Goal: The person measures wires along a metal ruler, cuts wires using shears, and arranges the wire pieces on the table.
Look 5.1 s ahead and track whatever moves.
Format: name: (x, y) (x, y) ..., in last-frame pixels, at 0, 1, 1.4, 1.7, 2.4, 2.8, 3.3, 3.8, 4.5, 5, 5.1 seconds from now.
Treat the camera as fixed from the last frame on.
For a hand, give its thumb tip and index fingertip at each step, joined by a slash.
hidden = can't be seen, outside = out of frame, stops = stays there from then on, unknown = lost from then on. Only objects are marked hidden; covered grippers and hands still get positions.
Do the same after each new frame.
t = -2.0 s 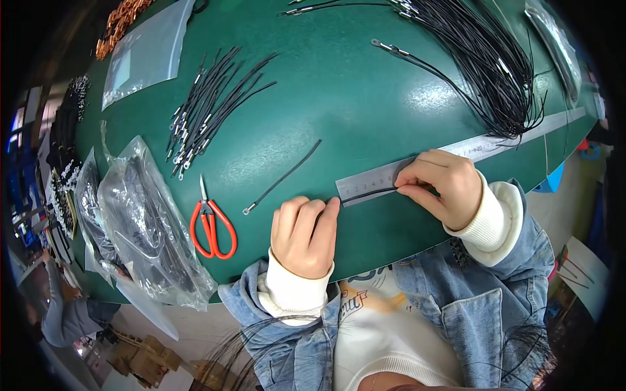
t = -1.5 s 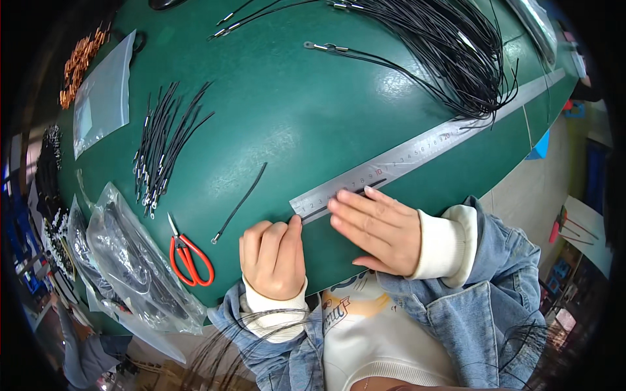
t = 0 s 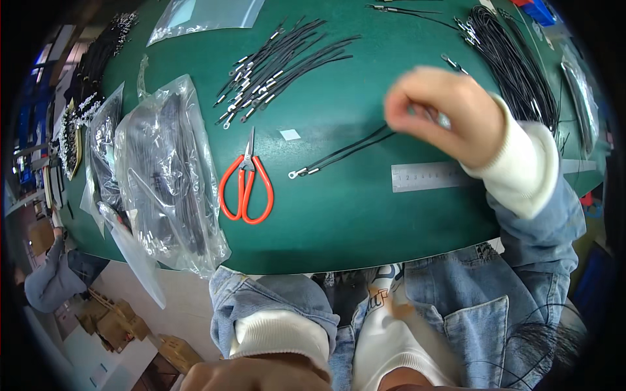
short black wire with ring terminal: (416, 113) (421, 189) (421, 191) (423, 189) (368, 154) (366, 153) (366, 153) (366, 153) (366, 153) hidden hidden
short black wire with ring terminal: hidden hidden hidden hidden hidden (304, 68) (421, 183) (422, 188) (412, 181) (366, 155) (358, 156)
left hand: outside (386, 231)/(380, 186) (388, 232)/(375, 189) (382, 227)/(376, 184) (326, 186)/(318, 167) (326, 190)/(318, 174) (367, 207)/(375, 191) (371, 200)/(380, 189) (362, 196)/(371, 186) (328, 190)/(325, 173) (325, 191)/(325, 175)
right hand: (402, 125)/(405, 119) (450, 193)/(452, 185) (408, 257)/(407, 205) (411, 252)/(413, 197) (336, 88)/(315, 69) (314, 55)/(321, 47) (442, 185)/(445, 182) (444, 213)/(443, 194) (430, 237)/(427, 179) (304, 72)/(294, 58) (302, 72)/(298, 61)

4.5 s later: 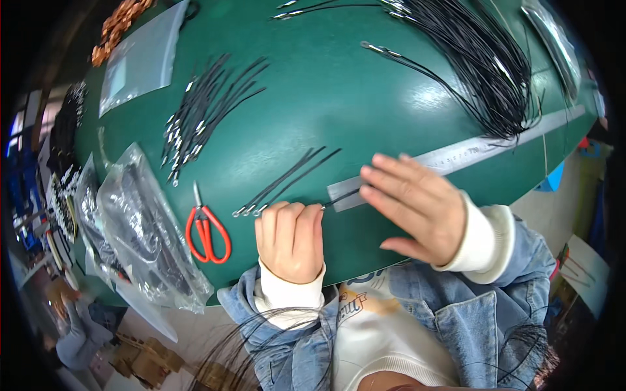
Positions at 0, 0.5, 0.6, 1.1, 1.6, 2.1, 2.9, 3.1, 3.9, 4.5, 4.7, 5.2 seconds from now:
short black wire with ring terminal: (362, 190) (306, 176) (298, 179) (298, 179) (298, 179) (298, 179) (298, 179) (298, 179) hidden hidden hidden hidden
short black wire with ring terminal: hidden (231, 108) (228, 104) (335, 145) (373, 199) (373, 197) (375, 197) (373, 196) (306, 178) (301, 180) stops
short black wire with ring terminal: hidden hidden hidden (247, 121) (247, 121) (247, 121) (247, 121) (247, 121) (252, 132) (373, 198) (374, 196) (376, 193)
left hand: (314, 215)/(316, 206) (279, 217)/(269, 205) (277, 218)/(270, 206) (272, 226)/(267, 217) (323, 218)/(327, 205) (325, 214)/(329, 207) (320, 214)/(325, 208) (322, 215)/(324, 208) (277, 219)/(268, 212) (328, 227)/(330, 202) (329, 225)/(333, 205) (328, 221)/(328, 202)
right hand: (390, 243)/(368, 190) (232, 108)/(218, 98) (232, 107)/(225, 99) (323, 153)/(322, 146) (362, 204)/(361, 198) (380, 208)/(362, 200) (382, 254)/(368, 208) (380, 254)/(365, 208) (274, 127)/(269, 119) (389, 201)/(389, 194) (392, 220)/(379, 205) (378, 257)/(359, 209)

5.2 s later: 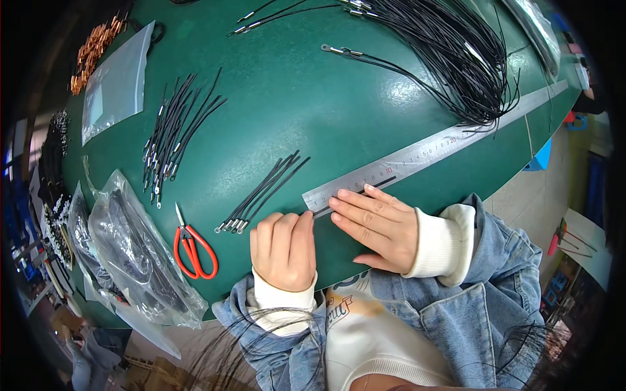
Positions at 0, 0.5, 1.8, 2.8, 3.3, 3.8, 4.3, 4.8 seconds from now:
short black wire with ring terminal: (350, 197) (277, 191) hidden hidden hidden hidden hidden hidden
small bunch of short black wires: hidden hidden (257, 205) (345, 200) (352, 197) (347, 200) stops
left hand: (307, 230)/(304, 211) (247, 231)/(236, 221) (228, 246)/(225, 234) (304, 225)/(308, 214) (301, 228)/(306, 216) stops
right hand: (362, 259)/(335, 215) (257, 144)/(218, 124) (291, 156)/(258, 131) (352, 201)/(362, 197) (371, 250)/(355, 224) (351, 266)/(327, 210) (363, 255)/(344, 198) (363, 256)/(351, 194)

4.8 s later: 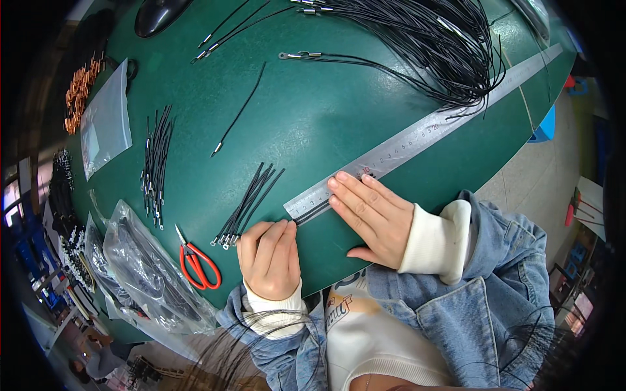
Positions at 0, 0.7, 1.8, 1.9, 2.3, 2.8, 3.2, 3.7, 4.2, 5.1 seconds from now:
small bunch of short black wires: (331, 201) (331, 200) (261, 209) (261, 206) (261, 206) (261, 206) (261, 206) hidden hidden hidden
short black wire with ring terminal: (242, 109) (242, 109) (249, 106) (247, 123) (322, 202) (333, 198) (335, 200) (275, 199) (264, 208) (264, 208)
pair of short black wires: hidden hidden hidden hidden hidden hidden hidden hidden (156, 164) (128, 164)
right hand: (357, 255)/(335, 196) (363, 255)/(336, 198) (262, 97)/(258, 91) (256, 110)/(257, 104) (340, 203)/(329, 198) (367, 195)/(347, 188) (357, 257)/(329, 210) (360, 272)/(342, 254) (180, 167)/(164, 166) (137, 141)/(144, 130)

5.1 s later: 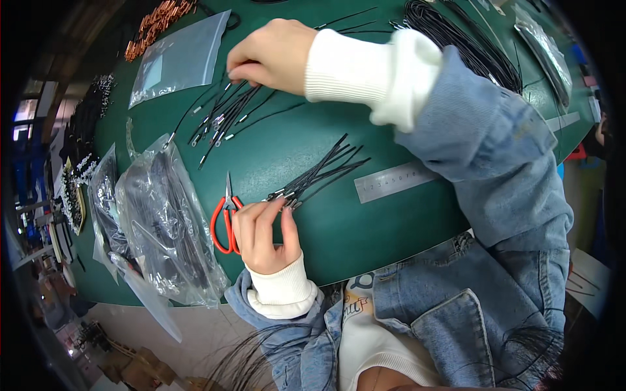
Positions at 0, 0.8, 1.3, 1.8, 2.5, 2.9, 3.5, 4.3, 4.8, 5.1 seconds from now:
pair of short black wires: (208, 94) (377, 192) (388, 190) (387, 190) (392, 186) (388, 191) (385, 192) (382, 193) (317, 183) (310, 186)
pair of short black wires: (266, 116) (266, 116) (266, 116) (266, 116) (266, 116) (266, 116) (266, 116) (266, 116) (262, 127) (271, 102)
left hand: (286, 211)/(282, 200) (336, 215)/(330, 203) (340, 213)/(344, 201) (337, 214)/(342, 206) (340, 212)/(345, 207) (340, 215)/(346, 207) (338, 214)/(344, 208) (346, 223)/(347, 216) (316, 215)/(311, 204) (314, 211)/(310, 205)
right hand: (233, 75)/(238, 72) (413, 187)/(404, 188) (419, 189)/(415, 192) (419, 188)/(421, 192) (435, 182)/(435, 174) (374, 265)/(360, 211) (392, 252)/(386, 197) (427, 211)/(406, 172) (277, 124)/(265, 111) (285, 97)/(285, 86)

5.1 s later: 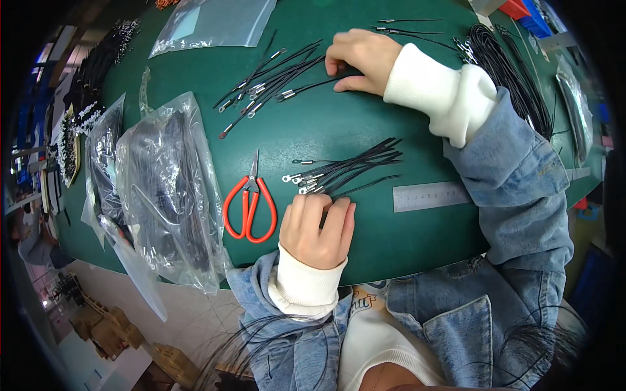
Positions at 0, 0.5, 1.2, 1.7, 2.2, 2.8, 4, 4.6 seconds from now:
pair of short black wires: (322, 82) (377, 166) (416, 202) (419, 201) (410, 203) (411, 202) (397, 37) (409, 7)
left hand: (343, 208)/(343, 201) (330, 225)/(331, 215) (370, 214)/(381, 204) (367, 219)/(380, 204) (364, 216)/(378, 202) (370, 211)/(382, 200) (310, 199)/(316, 185) (304, 194)/(309, 180)
right hand: (336, 81)/(340, 69) (407, 171)/(404, 167) (428, 203)/(427, 197) (412, 256)/(409, 220) (403, 259)/(412, 203) (409, 259)/(422, 201) (400, 41)/(405, 33) (418, 22)/(407, 17)

